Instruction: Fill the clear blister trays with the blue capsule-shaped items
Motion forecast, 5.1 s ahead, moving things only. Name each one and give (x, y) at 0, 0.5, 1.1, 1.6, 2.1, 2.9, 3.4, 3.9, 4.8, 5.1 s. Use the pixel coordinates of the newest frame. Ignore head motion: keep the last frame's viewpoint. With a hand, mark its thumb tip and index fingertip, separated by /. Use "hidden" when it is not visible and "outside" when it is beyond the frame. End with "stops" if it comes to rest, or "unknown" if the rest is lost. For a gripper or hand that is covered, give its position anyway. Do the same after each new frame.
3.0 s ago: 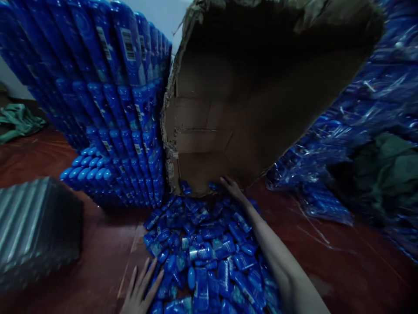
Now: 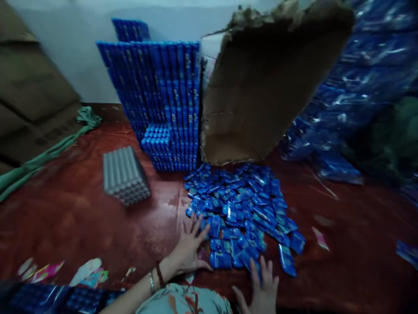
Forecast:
clear blister tray: hidden hidden hidden (115, 199) (107, 222) (169, 228) (173, 232) stops
blue capsule-shaped pack: hidden hidden hidden hidden hidden (188, 204) (188, 204) (184, 199) (177, 206) (176, 207)
blue capsule-shaped pack: hidden hidden hidden hidden hidden (201, 210) (201, 210) (197, 207) (206, 218) (208, 224)
left hand: (210, 270)/(207, 222) (211, 236)/(210, 207) (138, 190)/(128, 177) (137, 201)/(129, 188) (140, 221)/(143, 215) (170, 224)/(169, 211) (179, 223)/(182, 214) (184, 205)/(188, 196) (174, 199)/(178, 197) (175, 212)/(179, 203)

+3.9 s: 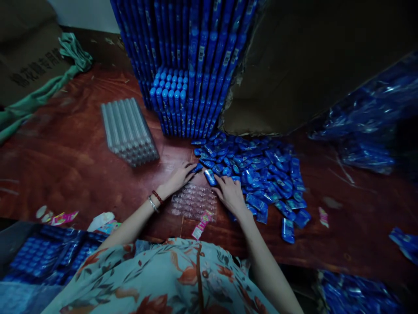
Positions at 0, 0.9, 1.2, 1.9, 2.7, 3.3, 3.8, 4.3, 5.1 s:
clear blister tray: (195, 202) (195, 202) (195, 202) (195, 202) (195, 202) (195, 202) (195, 202) (209, 210) (214, 209)
blue capsule-shaped pack: (197, 168) (189, 175) (188, 176) (197, 194) (209, 193) (213, 189) stops
blue capsule-shaped pack: (210, 178) (224, 190) (225, 196) (208, 194) (226, 190) stops
blue capsule-shaped pack: hidden hidden hidden hidden hidden (242, 196) (199, 201) (203, 198) (210, 196)
blue capsule-shaped pack: hidden hidden hidden hidden hidden (278, 195) (225, 202) (218, 199) (224, 197)
left hand: (196, 174)/(200, 166) (185, 167)/(188, 165) (186, 180)/(191, 172) (185, 196)/(192, 194) (210, 195)/(210, 183) (239, 193)/(241, 188) (195, 208)/(197, 199) (194, 202)/(199, 199) (200, 199)/(208, 193)
right hand: (215, 186)/(215, 174) (226, 195)/(229, 188) (227, 202)/(228, 196) (218, 204)/(207, 194) (234, 193)/(233, 185) (269, 193)/(272, 187) (224, 210)/(222, 204) (218, 207)/(209, 200) (243, 204)/(237, 193)

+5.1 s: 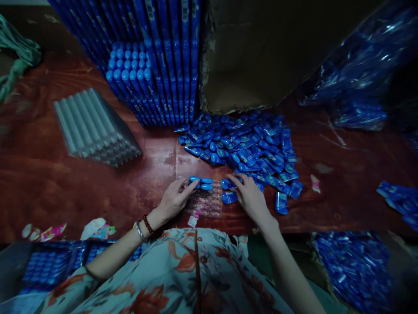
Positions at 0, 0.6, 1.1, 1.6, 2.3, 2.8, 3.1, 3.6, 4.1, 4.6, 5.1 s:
clear blister tray: (201, 199) (198, 195) (198, 195) (198, 195) (202, 194) (202, 195) (200, 195) (200, 195) (202, 193) (203, 193) (205, 188)
blue capsule-shaped pack: hidden (184, 139) (169, 151) (168, 194) (195, 189) (196, 185) stops
blue capsule-shaped pack: (228, 184) (233, 179) (203, 193) (202, 190) (208, 189) (213, 184) stops
blue capsule-shaped pack: hidden hidden hidden hidden hidden (191, 146) (192, 146) (172, 162) (191, 195) (197, 197) (200, 191)
blue capsule-shaped pack: hidden hidden hidden (239, 198) (239, 198) (232, 199) (228, 199) (231, 204) (210, 199) (208, 197) (212, 193)
left hand: (188, 190)/(196, 182) (197, 155)/(200, 150) (174, 162)/(181, 157) (172, 201)/(173, 186) (189, 201)/(197, 195) (185, 188)/(198, 182) (195, 150)/(197, 141) (177, 169)/(177, 158) (186, 199)/(192, 192) (188, 201)/(196, 195) (196, 197)/(204, 192)
right hand: (234, 187)/(227, 177) (230, 182)/(234, 176) (220, 198)/(207, 191) (211, 198)/(202, 191) (214, 195)/(203, 188) (230, 201)/(221, 189) (235, 201)/(230, 192) (226, 208)/(225, 196) (218, 204)/(211, 198) (215, 201)/(208, 199) (222, 200)/(215, 188)

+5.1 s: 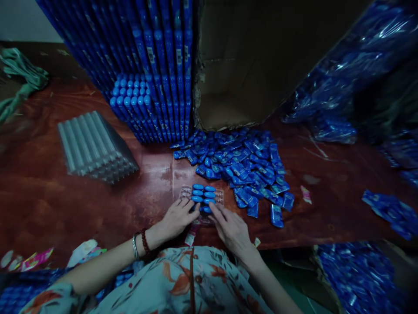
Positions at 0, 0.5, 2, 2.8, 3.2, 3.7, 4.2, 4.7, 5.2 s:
clear blister tray: (201, 203) (204, 206) (200, 201) (200, 196) (199, 195) (199, 195) (199, 195) (196, 194) (201, 196)
blue capsule-shaped pack: (195, 207) (193, 197) stops
blue capsule-shaped pack: hidden (176, 155) (190, 212) (193, 205) stops
blue capsule-shaped pack: hidden (239, 195) (214, 222) (203, 211) (202, 207) stops
blue capsule-shaped pack: hidden hidden (191, 171) (191, 171) (191, 170) (171, 174) (171, 204) (169, 209) (182, 212)
blue capsule-shaped pack: hidden hidden (252, 211) (252, 211) (252, 211) (248, 201) (220, 218) (200, 214) (206, 214)
left hand: (193, 212)/(200, 207) (181, 156)/(178, 151) (183, 218)/(190, 213) (191, 213)/(198, 209) (188, 172)/(186, 162) (174, 173)/(169, 167) (169, 204)/(165, 197) (164, 213)/(166, 214) (175, 217)/(180, 210)
right hand: (218, 215)/(211, 203) (241, 201)/(242, 191) (219, 228)/(213, 217) (207, 215)/(200, 208) (203, 211)/(202, 206) (240, 201)/(243, 193) (225, 223)/(226, 215) (207, 222)/(202, 212) (213, 220)/(202, 214)

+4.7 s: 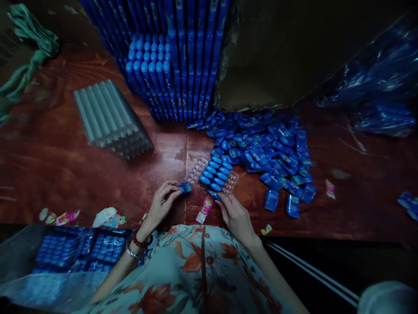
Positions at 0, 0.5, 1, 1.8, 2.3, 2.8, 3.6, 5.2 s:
blue capsule-shaped pack: (184, 188) (197, 192) (207, 193) stops
blue capsule-shaped pack: hidden hidden hidden (217, 138) (189, 156) (194, 162) (200, 164) (202, 163)
blue capsule-shaped pack: hidden hidden hidden hidden (257, 176) (245, 178) (242, 173) (239, 171)
left hand: (179, 191)/(181, 192) (191, 196)/(195, 190) (209, 201)/(214, 198) (220, 147)/(222, 134) (192, 152)/(187, 148) (193, 159)/(191, 155) (199, 165)/(202, 160) (203, 145)/(200, 144)
right hand: (221, 204)/(216, 194) (228, 203)/(216, 196) (225, 202)/(217, 195) (231, 158)/(225, 153) (255, 175)/(255, 174) (253, 175)/(255, 168) (247, 176)/(246, 173) (256, 153)/(254, 146)

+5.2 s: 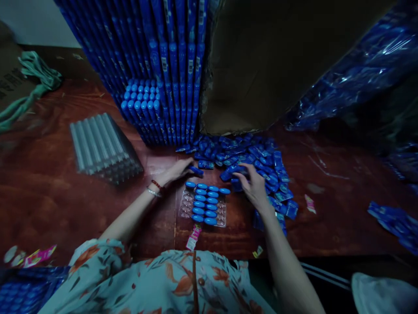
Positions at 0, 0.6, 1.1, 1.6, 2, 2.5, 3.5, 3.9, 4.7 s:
blue capsule-shaped pack: (195, 171) (182, 192) (186, 191) stops
blue capsule-shaped pack: (232, 172) (227, 197) (224, 204) (224, 201) stops
blue capsule-shaped pack: (206, 164) (206, 164) (206, 164) (206, 164) (206, 164) (200, 176) (188, 199) stops
blue capsule-shaped pack: hidden (220, 178) (220, 178) (220, 178) (220, 178) (220, 178) (231, 208) (223, 205) (222, 206)
left hand: (190, 168)/(187, 167) (180, 194)/(178, 191) (182, 194)/(188, 194) (190, 197)/(193, 196) (196, 174)/(193, 176) unknown
right hand: (237, 174)/(235, 167) (231, 200)/(231, 196) (224, 209)/(226, 197) (228, 204)/(223, 196) (228, 202)/(218, 193) (236, 193)/(229, 183) (237, 213)/(238, 206) (228, 210)/(219, 205) (225, 209)/(216, 199)

